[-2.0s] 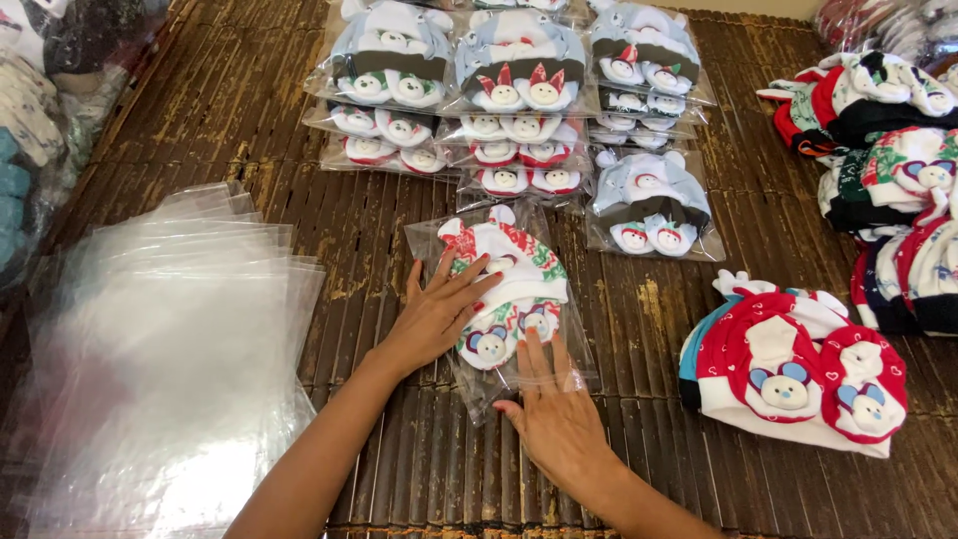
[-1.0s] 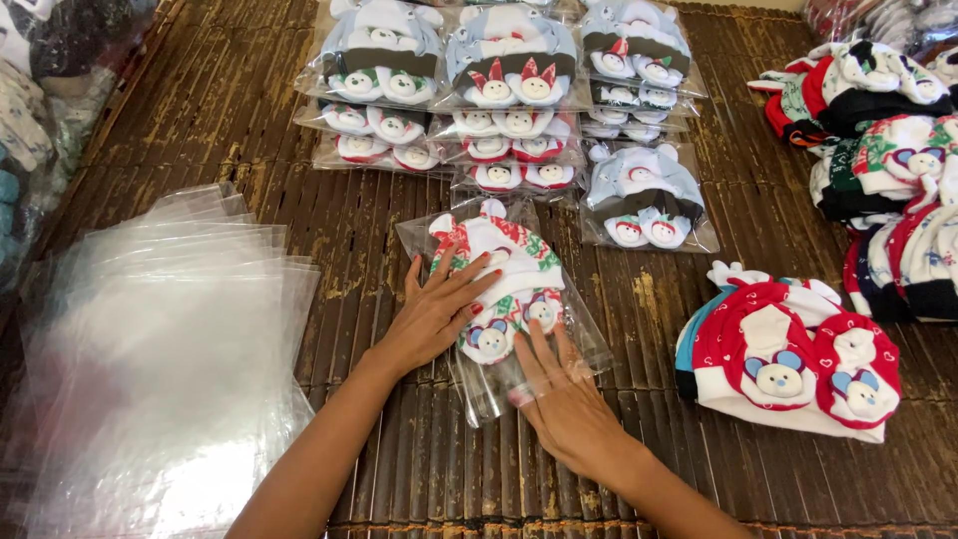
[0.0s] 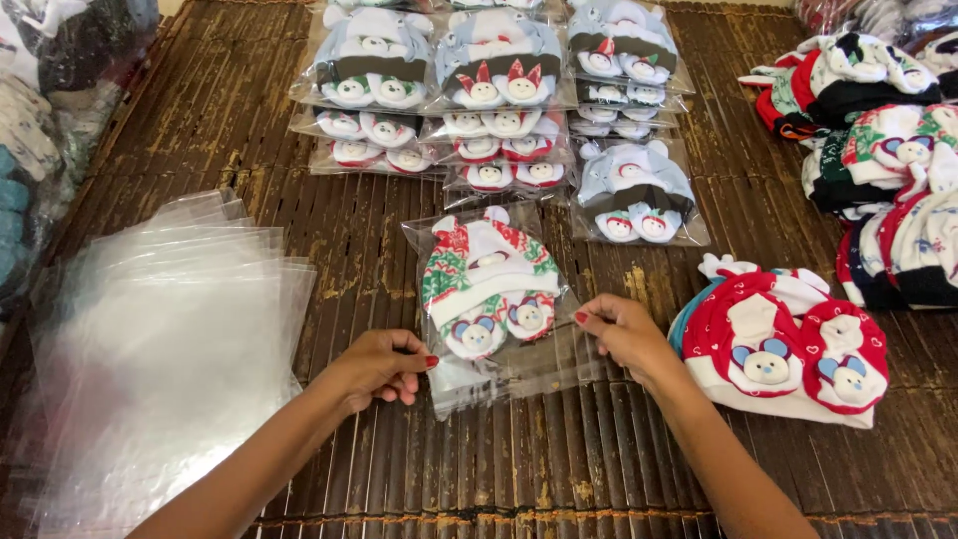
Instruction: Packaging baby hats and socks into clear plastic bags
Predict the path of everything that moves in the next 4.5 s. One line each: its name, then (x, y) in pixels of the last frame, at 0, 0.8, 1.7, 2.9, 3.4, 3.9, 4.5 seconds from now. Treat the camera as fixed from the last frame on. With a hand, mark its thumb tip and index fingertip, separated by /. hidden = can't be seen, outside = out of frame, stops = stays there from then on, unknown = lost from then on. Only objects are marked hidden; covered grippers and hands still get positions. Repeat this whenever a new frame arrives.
bagged red-green patterned baby hat and socks: (493, 292) (491, 288) (489, 276) (640, 183) (629, 187) (638, 177) (638, 177)
red baby sock with mouse face: (757, 344) (757, 344) (757, 344) (757, 344) (757, 344) (757, 344) (761, 320)
red baby sock with mouse face: (844, 356) (844, 356) (844, 356) (844, 356) (844, 356) (844, 356) (855, 320)
left hand: (430, 361)/(425, 358) (427, 347)/(430, 347) (424, 312)/(418, 320) (591, 222)/(587, 212) (578, 213)/(574, 205) (516, 264)/(517, 241) (463, 365)/(475, 358)
right hand: (583, 317)/(579, 321) (581, 317)/(575, 322) (568, 313)/(569, 312) (716, 214)/(708, 203) (698, 217)/(695, 202) (743, 451)/(751, 340) (774, 369)/(761, 322)

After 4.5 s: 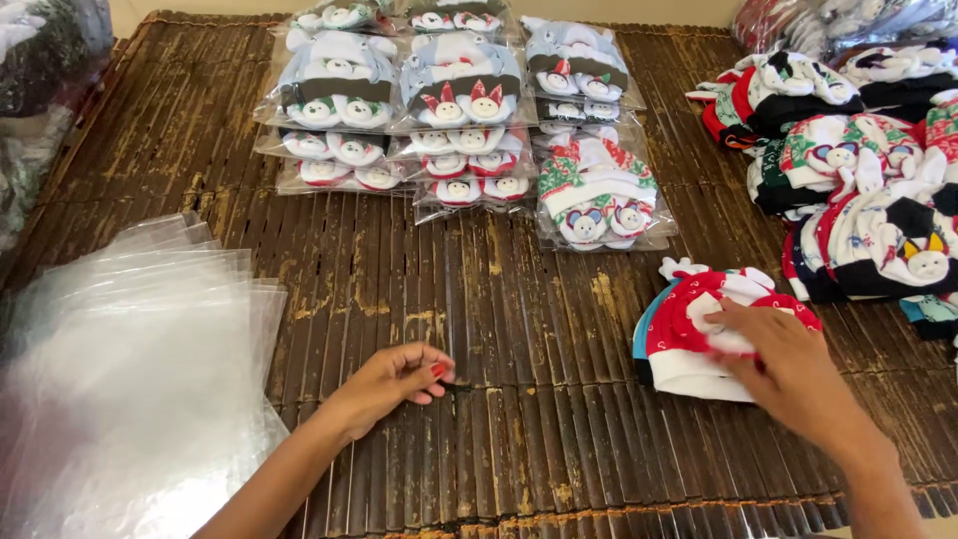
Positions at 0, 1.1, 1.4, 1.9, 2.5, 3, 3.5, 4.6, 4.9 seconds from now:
red and white baby hat with ears: (718, 329) (473, 338) (471, 354) (472, 357) (494, 332) (495, 332) (495, 329) stops
red baby sock with mouse face: (713, 319) (460, 351) (460, 371) (463, 388) (480, 360) (483, 360) (480, 351) (475, 345) (470, 338)
red baby sock with mouse face: (787, 314) (516, 327) (513, 357) (521, 383) (536, 354) (529, 355) (536, 350) (591, 318) (591, 318)
left hand: (439, 375)/(451, 368) (430, 300)/(450, 315) (453, 323)/(442, 300) (441, 313)/(455, 303) (463, 345)/(462, 292) (459, 345)/(478, 308) (464, 333)/(461, 285) (465, 301)/(482, 275) (469, 295)/(480, 279)
right hand: (728, 364)/(714, 320) (468, 366)/(466, 347) (539, 306)/(529, 306) (512, 328)/(511, 327) (549, 295)/(555, 265) (533, 309)/(524, 304) (546, 331)/(550, 321) (511, 397)/(466, 364) (481, 374)/(469, 344)

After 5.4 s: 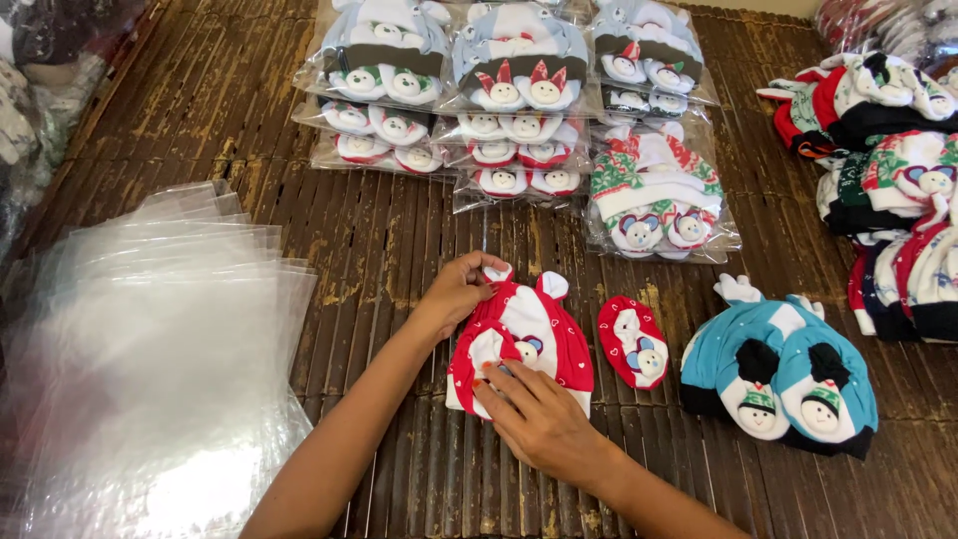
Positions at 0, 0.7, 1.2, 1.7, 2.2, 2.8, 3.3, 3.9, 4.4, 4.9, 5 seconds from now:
red and white baby hat with ears: (521, 341) (522, 343) (535, 334) (535, 336) (535, 333) (538, 332) stops
red baby sock with mouse face: (491, 362) (502, 365) (502, 365) (504, 360) (502, 356) (507, 355) (507, 355) (587, 297) (590, 297) (511, 404) (515, 397)
left hand: (490, 295)/(505, 271) (494, 318)/(508, 269) (501, 312)/(505, 250) (564, 291)/(536, 286) (556, 270)/(547, 260) (517, 287)/(520, 270) (515, 279)/(520, 224) (510, 343)/(516, 342) (507, 376)/(510, 371) (500, 351)/(505, 346) (499, 352)/(503, 350)
right hand: (494, 416)/(479, 383) (569, 333)/(562, 331) (575, 313)/(585, 286) (494, 397)/(505, 340) (491, 411)/(493, 342) (503, 383)/(521, 321) (493, 413)/(523, 318) (616, 304)/(595, 293) (623, 288)/(607, 291) (520, 435)/(526, 422) (522, 423)/(524, 403)

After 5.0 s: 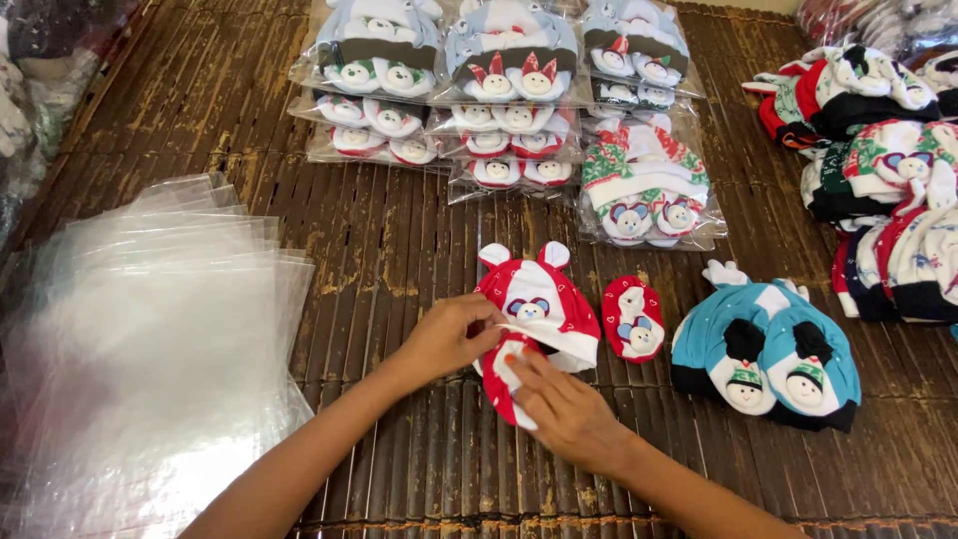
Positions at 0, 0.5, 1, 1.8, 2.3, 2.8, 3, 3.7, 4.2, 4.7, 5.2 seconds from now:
red baby sock with mouse face: (632, 317) (632, 317) (632, 317) (632, 317) (632, 317) (632, 317) (632, 317) (625, 317) (552, 375) (557, 379) (566, 384)
left hand: (494, 336)/(497, 334) (490, 354)/(504, 338) (478, 367)/(486, 359) (472, 370)/(493, 360) (468, 373)/(489, 361) (468, 372)/(486, 360) (461, 372)/(482, 360) (531, 358)/(544, 350) (535, 335)/(542, 329) (538, 360)/(550, 345) (531, 371)/(553, 354)
right hand: (518, 406)/(519, 385) (495, 421)/(498, 370) (547, 383)/(533, 360) (511, 407)/(509, 393) (507, 421)/(505, 412) (538, 389)/(521, 354) (552, 382)/(539, 356) (637, 332)/(631, 308) (557, 411)/(536, 387) (562, 428)/(542, 380) (592, 376)/(579, 355)

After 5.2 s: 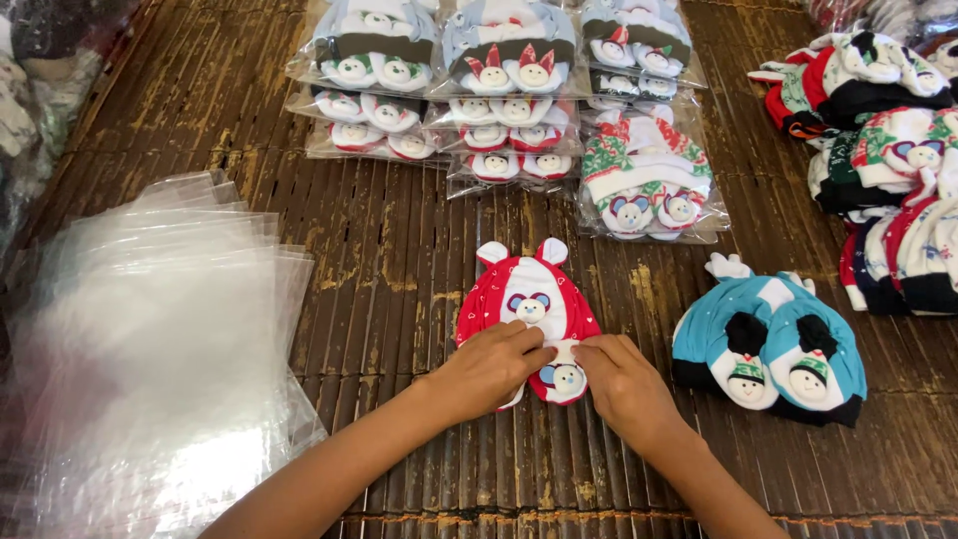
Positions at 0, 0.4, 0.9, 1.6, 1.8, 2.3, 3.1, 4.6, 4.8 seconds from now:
left hand: (526, 368)/(547, 351) (563, 417)/(584, 393) (574, 406)/(571, 398) (559, 410)/(559, 404) (539, 424)/(556, 404) (476, 349)/(484, 342) (469, 368)/(479, 355) (460, 357)/(480, 314) (386, 359)/(396, 323)
right hand: (587, 371)/(574, 352) (587, 374)/(582, 353) (587, 372)/(584, 358) (587, 371)/(583, 356) (586, 375)/(580, 361) (579, 380)/(578, 371) (587, 366)/(578, 348) (526, 368)/(516, 317) (517, 373)/(511, 323)

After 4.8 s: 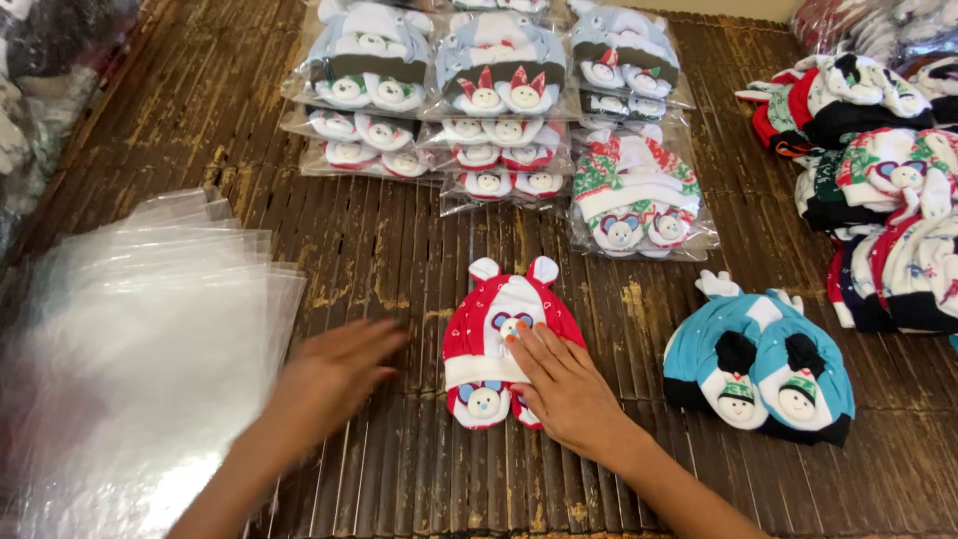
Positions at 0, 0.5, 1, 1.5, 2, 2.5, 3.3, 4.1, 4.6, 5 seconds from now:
red and white baby hat with ears: (512, 326) (512, 326) (512, 326) (512, 326) (512, 326) (517, 326) (560, 433) (538, 388) (545, 405) (533, 403)
red baby sock with mouse face: (479, 403) (479, 403) (479, 403) (479, 403) (479, 403) (479, 403) (545, 518) (519, 473) (527, 482) (525, 481)
red baby sock with mouse face: (527, 410) (527, 410) (527, 410) (527, 410) (527, 410) (527, 410) (631, 517) (579, 487) (589, 492) (581, 480)
clear plastic bag: (157, 404) (184, 391) (362, 283) (492, 285) (492, 281) (490, 276) (506, 280) (498, 291) (513, 288) (506, 298)
left hand: (388, 372)/(398, 336) (200, 399)/(199, 403) (393, 316)/(394, 314) (487, 357)/(497, 319) (486, 330)/(484, 330) (485, 332)/(484, 326) (507, 331)/(518, 324) (502, 321)/(534, 304) (535, 340)/(572, 319) (530, 344)/(556, 311)
right hand: (518, 388)/(513, 338) (515, 390)/(512, 342) (510, 429)/(508, 332) (549, 295)/(544, 302) (568, 333)/(584, 333) (514, 341)/(524, 318) (606, 442)/(588, 389) (511, 409)/(504, 358) (504, 421)/(502, 394) (535, 378)/(553, 349)

